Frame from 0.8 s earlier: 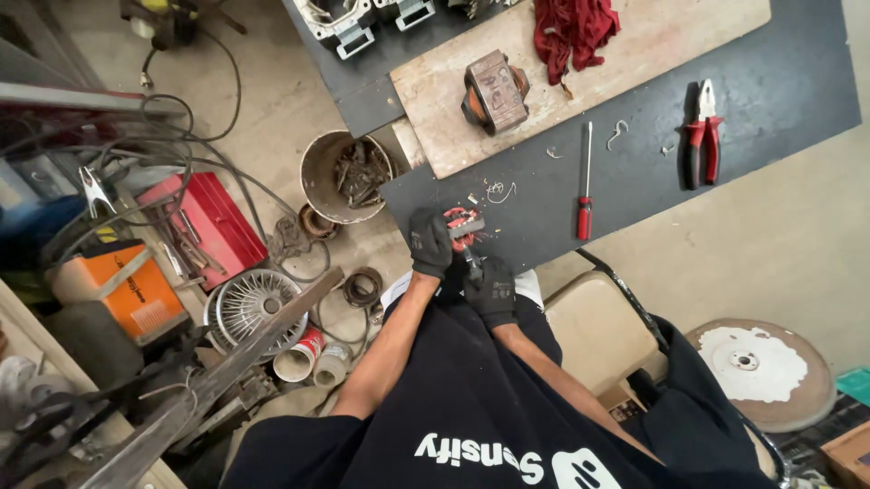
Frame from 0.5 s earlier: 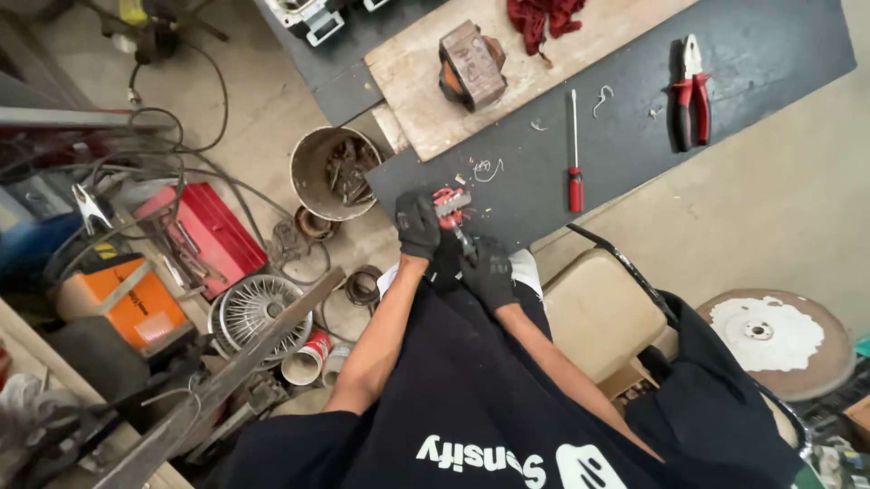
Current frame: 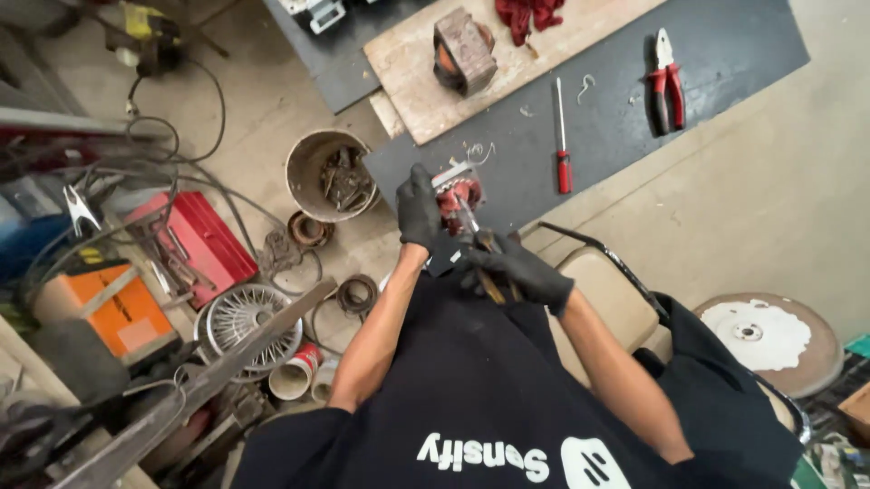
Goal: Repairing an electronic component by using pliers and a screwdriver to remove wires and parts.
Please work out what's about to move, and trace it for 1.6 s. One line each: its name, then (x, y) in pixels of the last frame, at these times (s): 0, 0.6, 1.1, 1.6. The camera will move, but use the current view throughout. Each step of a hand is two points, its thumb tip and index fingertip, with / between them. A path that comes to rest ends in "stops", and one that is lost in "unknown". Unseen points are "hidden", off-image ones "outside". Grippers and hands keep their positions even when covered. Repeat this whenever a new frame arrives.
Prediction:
pliers with dark yellow handles: (483, 246) (481, 278) (478, 277) (479, 269)
left hand: (415, 167)/(439, 181) (401, 180)/(435, 192) (400, 179)/(434, 192) (398, 187)/(416, 203)
right hand: (460, 253)/(460, 244) (475, 291)/(471, 300) (469, 296)/(473, 305) (463, 292)/(474, 288)

